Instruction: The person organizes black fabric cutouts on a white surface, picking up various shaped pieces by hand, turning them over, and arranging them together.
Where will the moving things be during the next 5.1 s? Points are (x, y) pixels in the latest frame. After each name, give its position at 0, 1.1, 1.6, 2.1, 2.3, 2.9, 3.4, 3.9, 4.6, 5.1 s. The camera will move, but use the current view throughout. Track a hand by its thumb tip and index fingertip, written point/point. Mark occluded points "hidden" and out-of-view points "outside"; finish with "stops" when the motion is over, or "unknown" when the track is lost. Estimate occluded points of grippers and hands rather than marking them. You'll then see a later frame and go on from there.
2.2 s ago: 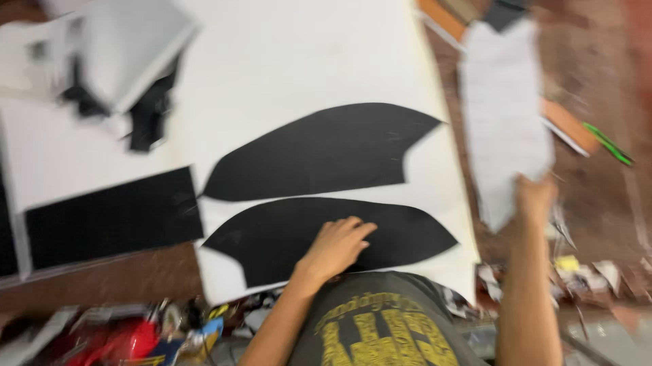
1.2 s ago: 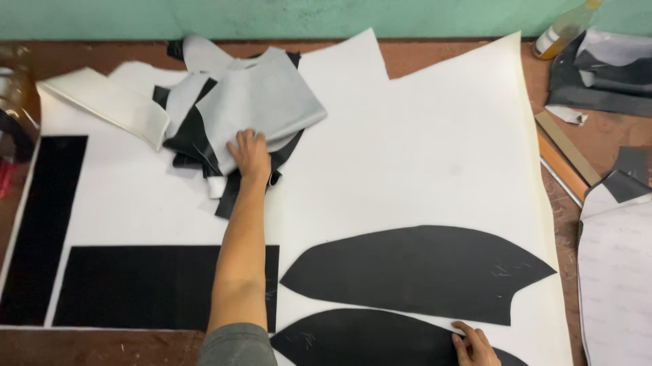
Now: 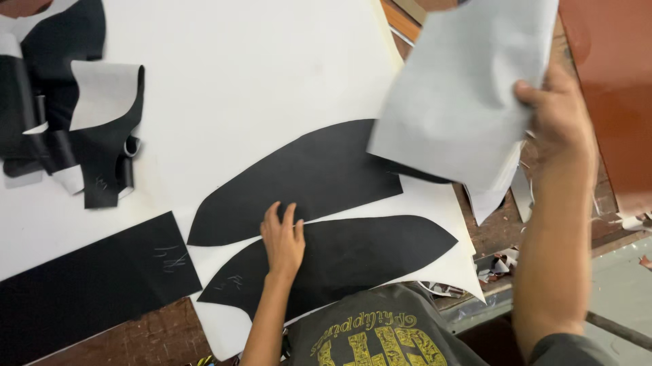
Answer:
wide gray-white fabric panel: (464, 91) (465, 131) stops
black curved fabric cutout: (107, 127) (48, 142) (168, 167) (307, 233) (313, 238) (306, 259) (314, 270) (291, 274) stops
black pointed fabric cutout: (51, 153) (51, 153) (51, 153) (51, 153) (51, 153) (51, 153) (51, 153) (51, 153) (173, 183) (253, 225)
left hand: (301, 221)/(292, 204) (85, 171)/(64, 160) (241, 193)/(239, 191) (297, 235)/(300, 224) (283, 205)/(270, 189) (218, 276)/(186, 267) (193, 290)/(178, 280) (103, 179)/(45, 179) (228, 215)/(226, 217) (271, 249)/(271, 239)
right hand: (516, 91)/(518, 68) (336, 239)/(327, 225) (325, 224)/(318, 210) (344, 233)/(335, 227) (359, 273)/(348, 256) (404, 226)/(403, 221) (410, 216)/(411, 216) (374, 250)/(373, 245) (339, 227)/(335, 220) (331, 262)/(322, 246)

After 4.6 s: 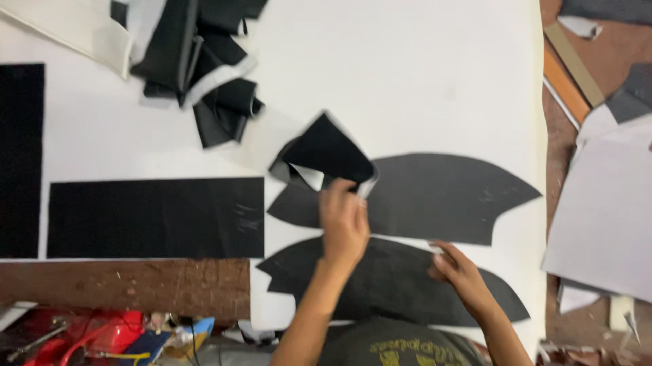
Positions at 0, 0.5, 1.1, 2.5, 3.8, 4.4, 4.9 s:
black pointed fabric cutout: (326, 153) (363, 217) (383, 271) (389, 291) stops
long black chalk-marked fabric cutout: (219, 117) (219, 117) (219, 117) (225, 127) (333, 257) (390, 273) (446, 287)
left hand: (359, 201)/(356, 202) (371, 248)/(365, 237) (287, 253)/(242, 232) (237, 119)/(207, 96) (272, 233)/(271, 216) (318, 254)/(302, 233) (368, 235)/(366, 222)
right hand: (440, 257)/(432, 248) (433, 287)/(423, 268) (494, 292)/(494, 288) (416, 283)/(419, 255) (397, 319)/(387, 284) (455, 291)/(455, 279) (503, 304)/(504, 302)

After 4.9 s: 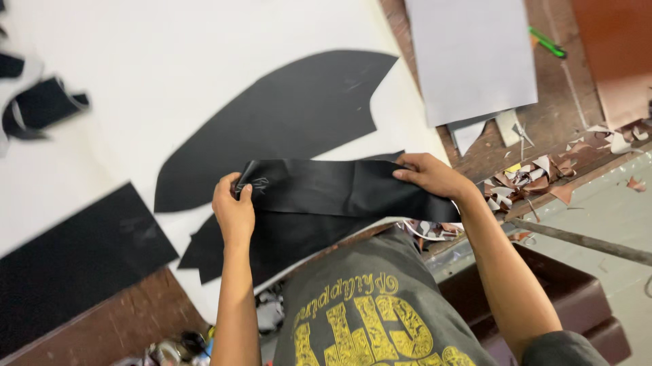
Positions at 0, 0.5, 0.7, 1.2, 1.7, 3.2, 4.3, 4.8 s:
long black chalk-marked fabric cutout: (341, 188) (455, 43) (449, 51) stops
long black tapered fabric cutout: (46, 104) (46, 104) (46, 104) (46, 104) (18, 122) (263, 196) (279, 210) (296, 224)
left hand: (250, 184)/(240, 173) outside (292, 67)/(289, 40) (93, 161)/(50, 145) (41, 123)/(34, 123) (243, 204)/(247, 216) (179, 204)/(160, 193) (206, 263)/(175, 259)
right hand: (397, 174)/(400, 171) (498, 104)/(499, 94) (484, 123)/(498, 113) (373, 169)/(372, 159) (368, 164)/(366, 157) (303, 157)/(308, 165) (368, 200)/(360, 193) (356, 153)/(357, 149)

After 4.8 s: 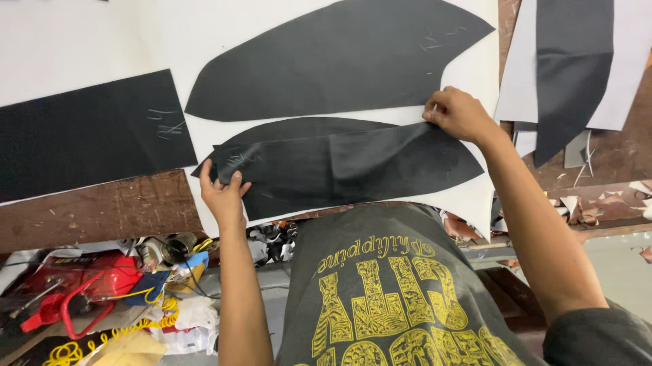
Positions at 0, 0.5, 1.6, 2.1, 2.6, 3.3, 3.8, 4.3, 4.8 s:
long black tapered fabric cutout: (341, 168) (335, 164) (336, 164) (329, 158) stops
long black wavy fabric cutout: hidden hidden hidden outside (160, 6) (306, 108) (341, 69) (550, 31) (568, 44)
left hand: (238, 173)/(209, 159) (226, 177)/(203, 163) (211, 153)/(199, 138) outside (204, 20)/(206, 19) (261, 103)/(285, 95) outside outside (274, 0)/outside
right hand: (429, 118)/(430, 115) (445, 134)/(447, 125) (449, 146)/(462, 120) (391, 152)/(394, 136) (384, 133)/(388, 124) (356, 152)/(349, 141) (451, 152)/(442, 150) (609, 166)/(616, 158) (437, 152)/(442, 134)

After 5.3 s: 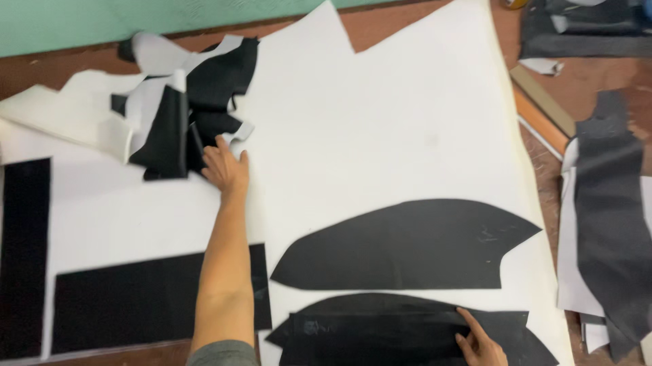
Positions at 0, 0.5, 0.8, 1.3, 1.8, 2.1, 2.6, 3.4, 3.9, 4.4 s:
broad black fabric strip: (216, 134) (319, 203) (404, 281) (409, 299) (409, 315) (395, 317) (401, 320) (418, 347) (402, 352) (402, 352)
folded black fabric panel: (165, 132) (165, 132) (165, 132) (165, 132) (165, 132) (165, 132) (165, 132) (165, 132) (165, 132) (141, 149)
left hand: (241, 157)/(221, 142) (372, 260)/(373, 253) (444, 360)/(457, 350) (334, 282)/(306, 256) (318, 332)/(291, 313) (302, 339)/(273, 326) (303, 345)/(289, 331) outside/(379, 346) (207, 238)/(183, 230) (187, 170)/(185, 175)
right hand: (458, 336)/(463, 308) (454, 311)/(448, 299) (465, 320)/(463, 295) (539, 334)/(531, 310) (555, 326)/(538, 315) (516, 309)/(530, 297) (528, 317)/(536, 319) outside/(403, 345) (502, 321)/(511, 305) (477, 333)/(491, 318)

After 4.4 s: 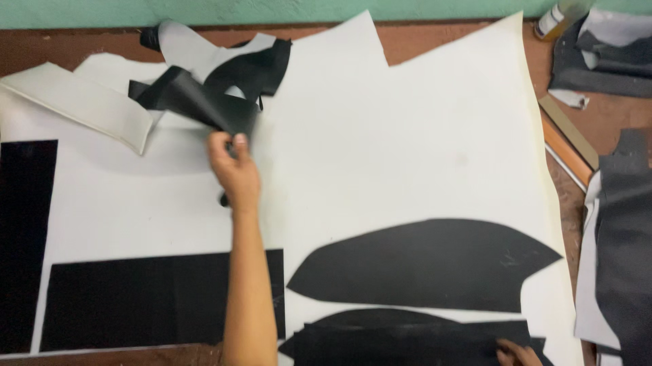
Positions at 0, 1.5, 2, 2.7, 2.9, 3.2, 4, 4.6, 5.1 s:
folded black fabric panel: (209, 107) (648, 282) stops
black curved cutout with white backing: (253, 71) (253, 71) (253, 71) (218, 16) (230, 71) (353, 249) (479, 346) outside (417, 326)
left hand: (241, 136)/(237, 140) (434, 344)/(417, 318) (300, 194)/(278, 174) (209, 45)/(206, 37) (211, 63)/(220, 55) (340, 234)/(346, 222) (426, 351)/(413, 304) (374, 317)/(345, 284) (344, 307)/(316, 279)
right hand: (491, 329)/(506, 316) (584, 288)/(592, 270) (420, 265)/(420, 248) (409, 283)/(408, 264) (407, 270)/(406, 254) (425, 260)/(415, 244) (500, 354)/(501, 350) outside (496, 346)/(513, 319)

